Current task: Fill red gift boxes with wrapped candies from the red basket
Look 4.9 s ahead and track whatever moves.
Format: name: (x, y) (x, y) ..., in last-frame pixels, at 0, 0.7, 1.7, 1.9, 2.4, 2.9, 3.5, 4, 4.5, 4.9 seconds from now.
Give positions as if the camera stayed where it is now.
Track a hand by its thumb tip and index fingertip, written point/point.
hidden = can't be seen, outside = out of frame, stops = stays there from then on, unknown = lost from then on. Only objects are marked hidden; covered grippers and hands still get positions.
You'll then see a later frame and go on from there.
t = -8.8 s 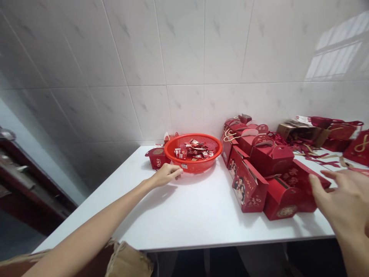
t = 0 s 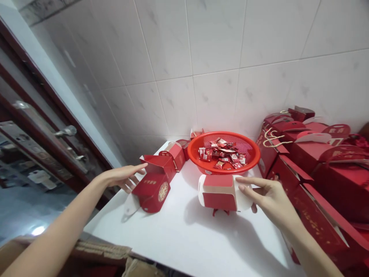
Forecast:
small red gift box with cord handles and white interior: (220, 193) (219, 199) (211, 210) (212, 207) (215, 196) (220, 199) (220, 199) (219, 198) stops
right hand: (239, 184)/(234, 180) (236, 186)/(231, 181) (223, 245)/(215, 188) (225, 234)/(216, 186) (225, 207)/(218, 188) (222, 208)/(224, 193) (221, 211)/(222, 200) (221, 206)/(220, 200) (222, 202)/(219, 200) (222, 202)/(219, 200)

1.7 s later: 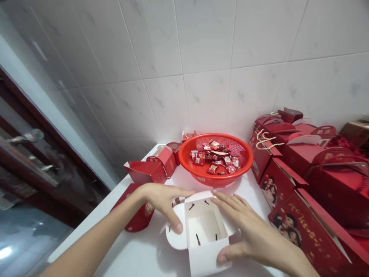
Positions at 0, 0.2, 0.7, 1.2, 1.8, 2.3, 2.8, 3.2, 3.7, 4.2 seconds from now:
small red gift box with cord handles and white interior: (205, 227) (206, 223) (209, 208) (215, 214) (214, 214) (213, 213) stops
left hand: (179, 238)/(202, 198) (181, 243)/(204, 206) (188, 230)/(203, 193) (199, 176)/(199, 178) (205, 167)/(206, 155) (213, 159)/(207, 156) (213, 151)/(210, 151) (212, 150)/(210, 150) (209, 150)/(210, 146) (208, 154)/(210, 148)
right hand: (220, 270)/(209, 199) (221, 254)/(210, 196) (220, 220)/(212, 198) (217, 226)/(219, 207) (216, 228)/(216, 216) (216, 222)/(215, 216) (217, 217)/(214, 215) stops

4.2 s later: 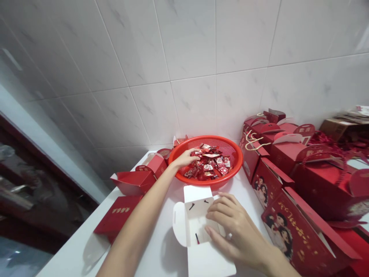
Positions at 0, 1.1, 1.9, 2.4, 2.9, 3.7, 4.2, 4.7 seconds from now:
small red gift box with cord handles and white interior: (202, 222) (203, 222) (203, 221) (203, 220) (203, 221) (204, 222) (203, 222) (205, 243)
handful of red wrapped candies: hidden hidden hidden hidden hidden (202, 168) (204, 156) (210, 174)
left hand: (200, 158)/(201, 152) (203, 163)/(202, 159) (211, 182)/(218, 178) (206, 151)/(201, 158) (213, 158)/(213, 161) (211, 173)/(207, 170) (215, 154)/(207, 159) (224, 168)/(215, 176)
right hand: (209, 225)/(205, 223) (208, 225)/(206, 223) (208, 224)/(206, 221) (209, 223)/(207, 222) (209, 222)/(207, 224) (209, 222)/(207, 224) (210, 222)/(208, 222) (221, 204)/(221, 199)

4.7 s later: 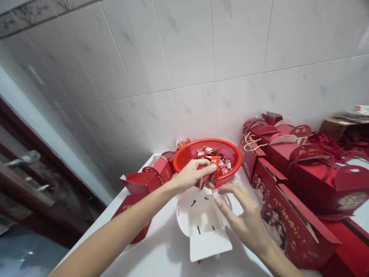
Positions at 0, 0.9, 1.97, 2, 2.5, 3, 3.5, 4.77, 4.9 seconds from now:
handful of red wrapped candies: (209, 172) (200, 197) (203, 206) (204, 206) (202, 207) (202, 208) (201, 207) (199, 208) (199, 201)
left hand: (220, 167)/(213, 174) (204, 193)/(200, 203) (214, 204)/(211, 211) (214, 204)/(211, 212) (211, 201)/(212, 210) (213, 204)/(212, 212) (211, 200)/(209, 210) (201, 201)/(212, 188) (199, 190)/(205, 179)
right hand: (218, 199)/(218, 194) (211, 203)/(208, 201) (215, 202)/(214, 201) (216, 202)/(213, 201) (212, 204)/(211, 214) (211, 206)/(210, 215) (215, 201)/(211, 213) (212, 203)/(211, 209) (214, 202)/(216, 212)

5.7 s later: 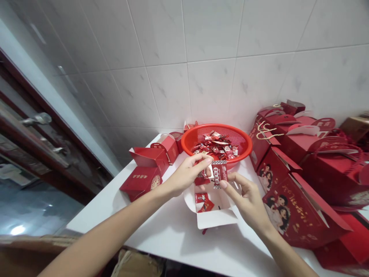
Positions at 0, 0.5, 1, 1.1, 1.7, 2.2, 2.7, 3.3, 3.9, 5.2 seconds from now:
small red gift box with cord handles and white interior: (211, 202) (211, 202) (211, 202) (211, 202) (211, 202) (211, 202) (211, 202) (211, 202) (208, 206) (212, 213)
handful of red wrapped candies: (210, 175) (207, 167) (210, 174) (211, 174) (217, 172) (220, 173) (218, 175) (207, 202) (207, 202) hidden
left hand: (214, 158)/(214, 163) (218, 173)/(215, 153) (224, 180)/(221, 164) (224, 176)/(220, 168) (216, 177)/(216, 166) (215, 171)/(220, 169) (213, 173)/(216, 172) (197, 169)/(195, 170) (196, 176)/(202, 172) (213, 206)/(221, 178)
right hand: (221, 181)/(218, 184) (220, 183)/(218, 178) (218, 184)/(218, 186) (221, 183)/(221, 187) (228, 181)/(230, 168) (231, 177)/(234, 169) (230, 179)/(232, 170) (232, 175)/(231, 175) (223, 199)/(219, 174) (222, 200)/(213, 195)

